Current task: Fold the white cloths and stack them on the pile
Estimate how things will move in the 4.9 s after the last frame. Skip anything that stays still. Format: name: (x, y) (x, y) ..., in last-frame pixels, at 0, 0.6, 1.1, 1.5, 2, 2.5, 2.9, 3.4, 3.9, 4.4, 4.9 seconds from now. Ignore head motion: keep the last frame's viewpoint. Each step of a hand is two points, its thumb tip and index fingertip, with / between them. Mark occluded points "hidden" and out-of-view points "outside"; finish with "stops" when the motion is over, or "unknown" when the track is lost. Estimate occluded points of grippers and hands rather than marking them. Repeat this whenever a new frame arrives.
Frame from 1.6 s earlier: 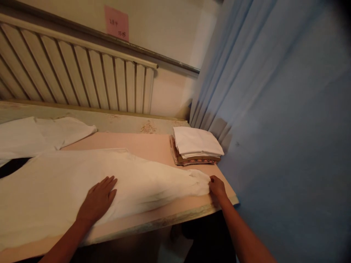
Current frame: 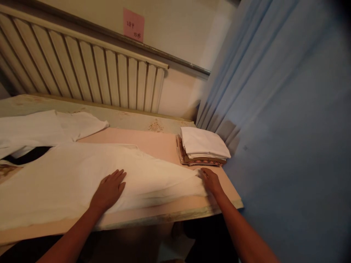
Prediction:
white T-shirt with black neck lettering: (101, 180) (98, 180) (106, 181) (110, 181) (108, 181) (88, 182) (87, 183) (92, 181) (117, 180) (123, 181) (122, 181)
left hand: (124, 183)/(126, 173) (122, 184)/(125, 175) (151, 199)/(153, 187) (156, 203)/(156, 188) (159, 204)/(156, 185) unknown
right hand: (203, 174)/(200, 170) (198, 197)/(197, 195) (195, 189)/(195, 188) unknown

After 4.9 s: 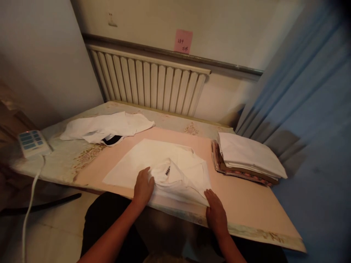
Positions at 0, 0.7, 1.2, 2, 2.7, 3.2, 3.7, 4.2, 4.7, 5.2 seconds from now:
left hand: (153, 178)/(152, 169) (162, 185)/(163, 185) (163, 192)/(164, 188) (157, 189)/(160, 189) (163, 188)/(167, 184) (156, 172)/(155, 167) (149, 170)/(150, 168) (148, 169)/(150, 165) (162, 179)/(163, 175) (163, 171)/(165, 163)

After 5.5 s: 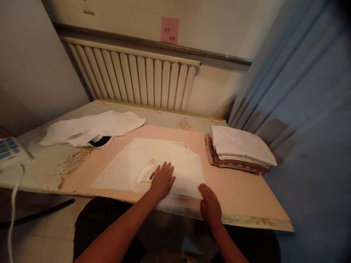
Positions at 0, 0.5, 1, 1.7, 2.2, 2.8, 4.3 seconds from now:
left hand: (172, 176)/(174, 167) (165, 180)/(166, 169) (153, 173)/(154, 167) (143, 170)/(142, 171) (129, 169)/(131, 170) (136, 171)/(136, 168) (149, 174)/(149, 178)
right hand: (206, 200)/(198, 187) (206, 200)/(198, 187) (206, 201)/(198, 188) (206, 201)/(198, 188) (205, 201)/(199, 188) (205, 201)/(198, 188) (211, 201)/(206, 182)

